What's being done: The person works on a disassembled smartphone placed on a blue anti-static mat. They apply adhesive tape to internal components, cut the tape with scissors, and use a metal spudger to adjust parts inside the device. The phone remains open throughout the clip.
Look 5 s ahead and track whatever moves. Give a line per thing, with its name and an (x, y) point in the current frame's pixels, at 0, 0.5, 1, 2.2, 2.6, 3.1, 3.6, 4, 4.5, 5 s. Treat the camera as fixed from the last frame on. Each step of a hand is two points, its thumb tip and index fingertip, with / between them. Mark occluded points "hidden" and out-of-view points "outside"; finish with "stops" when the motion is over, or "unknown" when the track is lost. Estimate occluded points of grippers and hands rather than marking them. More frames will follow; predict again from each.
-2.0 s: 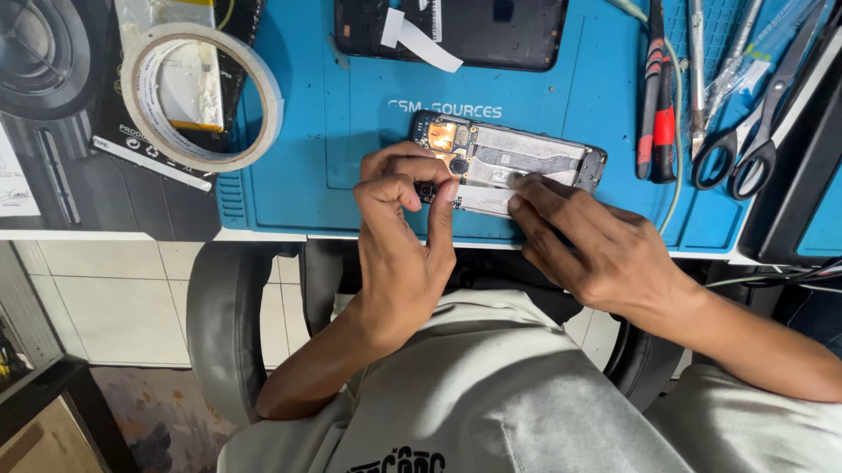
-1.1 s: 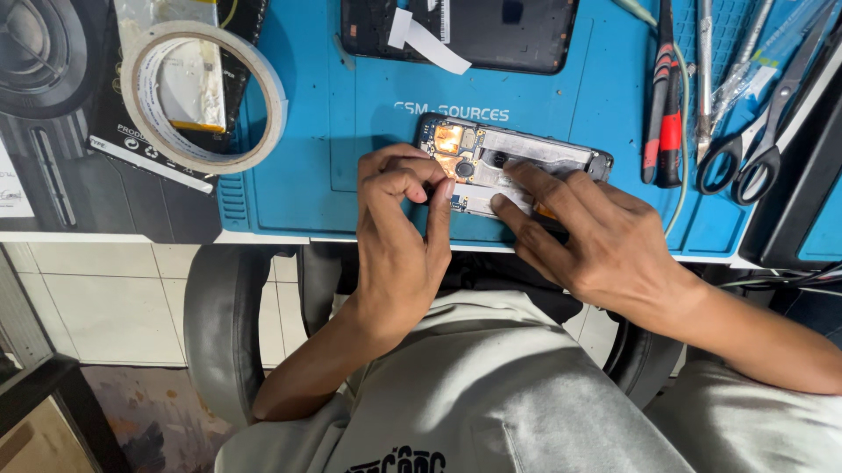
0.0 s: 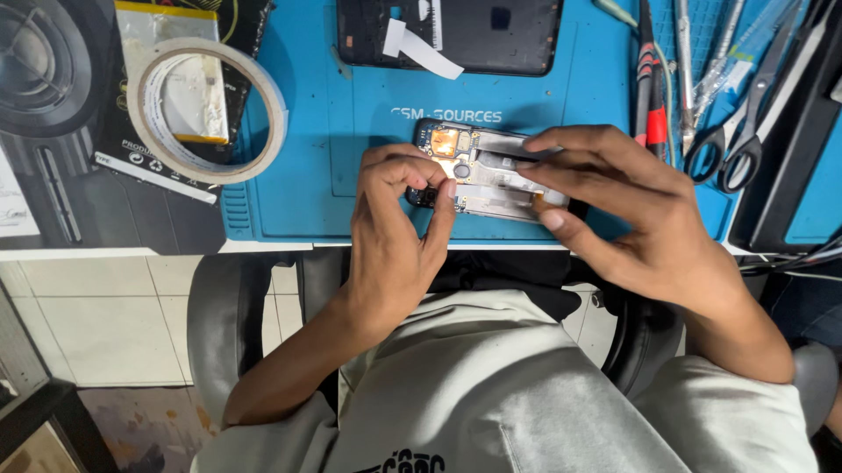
opened smartphone with exposed circuit board: (503, 173) (505, 175) (516, 183) (519, 172) (522, 166) (525, 160) (525, 159) (532, 165) (524, 169) (516, 176)
black-handled scissors: (750, 105) (750, 105) (748, 100) (491, 297) (492, 283) (483, 285) (475, 287) (461, 291) (743, 220) (725, 129)
short white piece of tape: hidden hidden hidden (472, 207) (483, 191) (481, 187) (479, 186) hidden hidden hidden
left hand: (452, 183)/(422, 179) (452, 183)/(423, 168) (467, 187)/(444, 155) (466, 201)/(471, 183) (466, 193)/(467, 152) (468, 194)/(469, 150) (468, 193)/(465, 147) (436, 190)/(476, 177) (456, 207)/(483, 188) (450, 215)/(482, 194)
right hand: (541, 211)/(525, 180) (761, 138)/(785, 113) (721, 163)/(801, 87) (512, 370)/(494, 287) (525, 342)/(489, 274) (504, 333)/(483, 267) (486, 329)/(478, 268) (448, 349)/(468, 277) (693, 255)/(783, 229) (700, 191)/(737, 185)

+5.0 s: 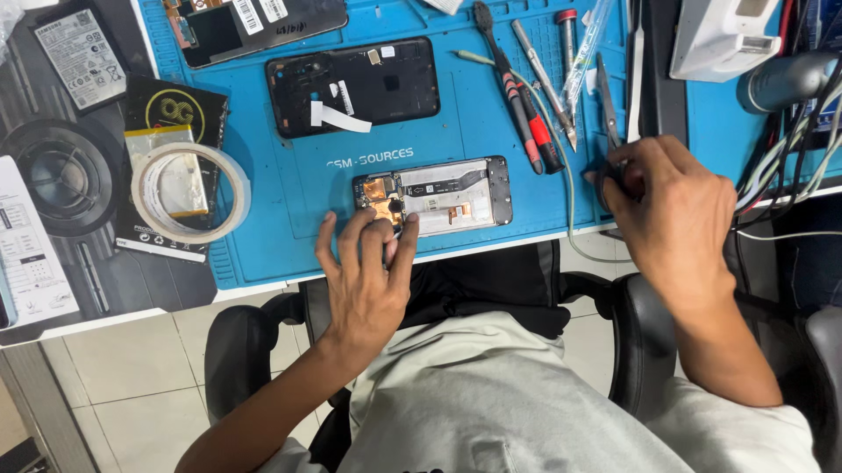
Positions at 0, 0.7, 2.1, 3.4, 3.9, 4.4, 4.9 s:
silver metal craft knife: (543, 81) (551, 80) (620, 59) (468, 294) (467, 291) stops
short white piece of tape: hidden hidden (370, 141) (386, 138) stops
left hand: (394, 243)/(412, 219) (363, 216)/(365, 182) (398, 218)/(372, 154) (408, 243)/(380, 146) stops
right hand: (596, 180)/(620, 168) (568, 111)/(589, 103) (632, 66)/(654, 23) (452, 284)/(473, 287) stops

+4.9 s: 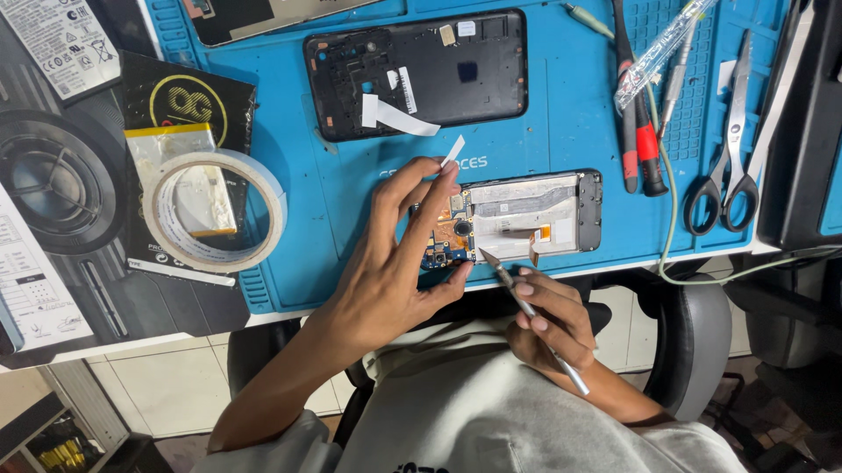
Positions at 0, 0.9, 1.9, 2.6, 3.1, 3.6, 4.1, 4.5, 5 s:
silver metal craft knife: (534, 322) (535, 323) (534, 318) (649, 368) (743, 187) (718, 135) stops
long white tape backing strip: (505, 250) (505, 250) (508, 245) (517, 241) (380, 156) (355, 198) stops
short white piece of tape: (454, 151) (454, 152) hidden hidden (329, 170) (326, 199) hidden hidden hidden
left hand: (468, 267)/(452, 172) (469, 268)/(452, 172) (471, 255)/(482, 232) (510, 235)/(520, 218) (356, 181)/(349, 187) (357, 229)/(338, 213) (430, 258)/(426, 247) (431, 261)/(434, 245) (442, 281)/(459, 253)
right hand: (514, 310)/(542, 317) (514, 309)/(543, 320) (516, 303)/(538, 310) (630, 355)/(659, 356) (720, 211)/(768, 149) (565, 252)/(591, 214) (520, 255)/(524, 240) (573, 257)/(589, 234) (526, 267)/(507, 250)

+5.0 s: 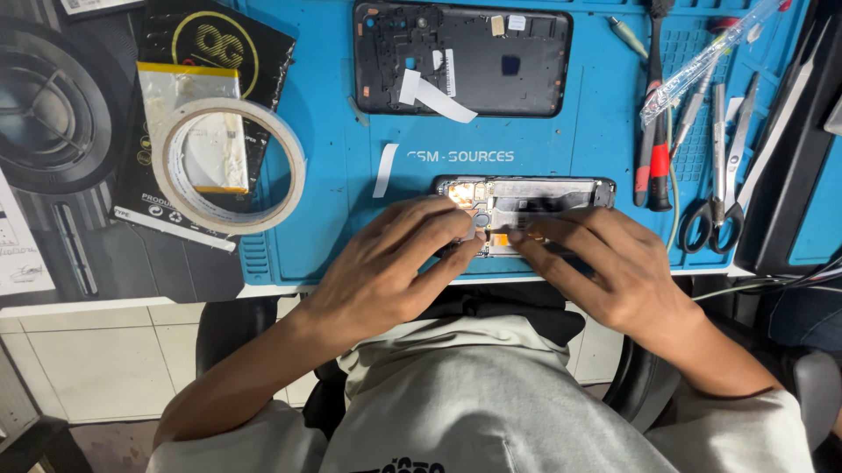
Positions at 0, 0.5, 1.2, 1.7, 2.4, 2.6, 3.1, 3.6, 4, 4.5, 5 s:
left hand: (454, 265)/(477, 237) (458, 267)/(476, 243) (479, 265)/(476, 240) (466, 266)/(469, 244) (470, 262)/(469, 249) (471, 257)/(467, 246) (468, 259)/(481, 233) (472, 256)/(479, 242) (473, 261)/(482, 237) stops
right hand: (535, 258)/(522, 239) (537, 263)/(516, 234) (537, 269)/(511, 239) (533, 264)/(507, 235) (535, 261)/(509, 231) (537, 266)/(510, 232) (548, 266)/(522, 234) (557, 269)/(556, 234) (559, 275)/(552, 233) (565, 285)/(547, 237) (562, 292)/(537, 240)

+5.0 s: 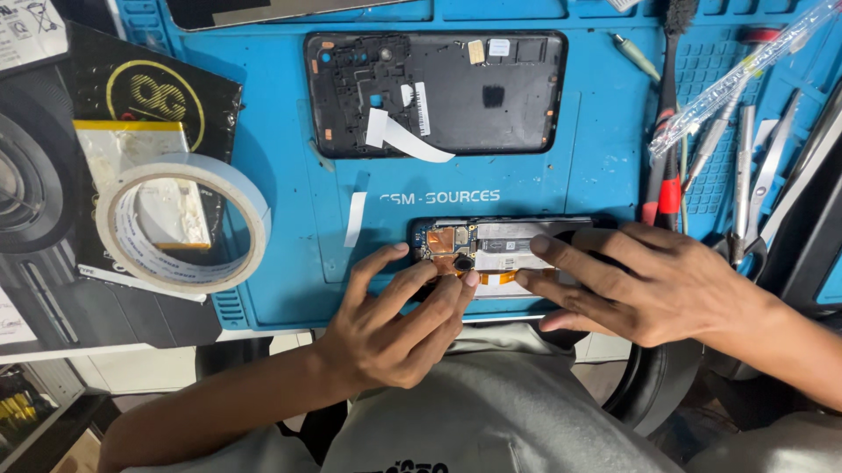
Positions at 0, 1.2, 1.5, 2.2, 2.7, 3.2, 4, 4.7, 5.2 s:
opened smartphone with exposed circuit board: (509, 258) (514, 261) (515, 261) (509, 259) (520, 270) (522, 302) (503, 359) (516, 330) (516, 330)
short white piece of tape: hidden hidden hidden hidden (438, 290) (304, 246) (313, 275) (440, 324) (518, 315)
left hand: (460, 306)/(471, 280) (458, 310)/(469, 287) (459, 307)/(468, 285) (458, 300)/(462, 282) (432, 306)/(463, 296) (303, 254)/(291, 252) (291, 265)/(276, 254) (418, 329)/(392, 328) (500, 313)/(491, 303)
right hand: (556, 328)/(529, 276) (520, 338)/(492, 277) (516, 334)/(489, 275) (514, 341)/(496, 274) (570, 327)/(580, 302) (549, 312)/(560, 304) (422, 316)/(422, 293) (463, 323)/(453, 301) (550, 325)/(547, 304)

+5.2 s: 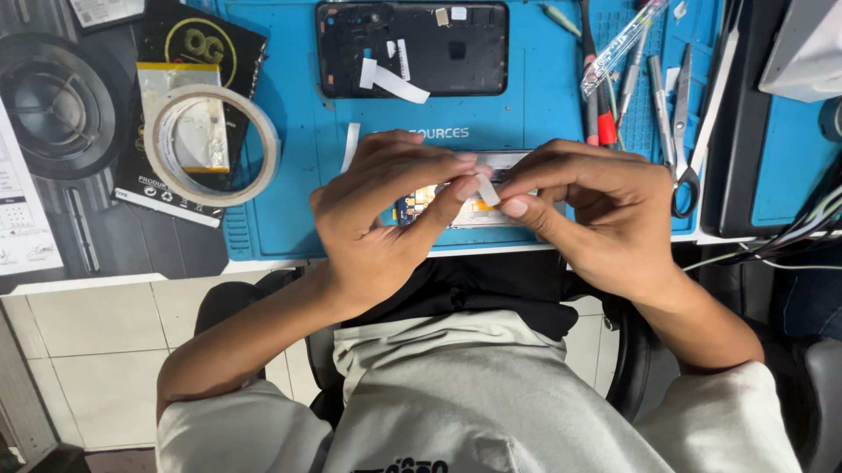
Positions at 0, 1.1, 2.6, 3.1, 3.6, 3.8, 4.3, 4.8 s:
opened smartphone with exposed circuit board: (474, 189) (474, 189) (495, 189) (474, 197) (482, 197) stops
left hand: (472, 184)/(463, 164) outside (780, 465)/outside outside (451, 257)/(439, 232) (450, 222)/(442, 194) (461, 209)/(451, 177) (468, 204)/(455, 171)
right hand: (513, 204)/(510, 188) (597, 122)/(601, 118) (574, 167)/(562, 152) (503, 189)/(492, 172) stops

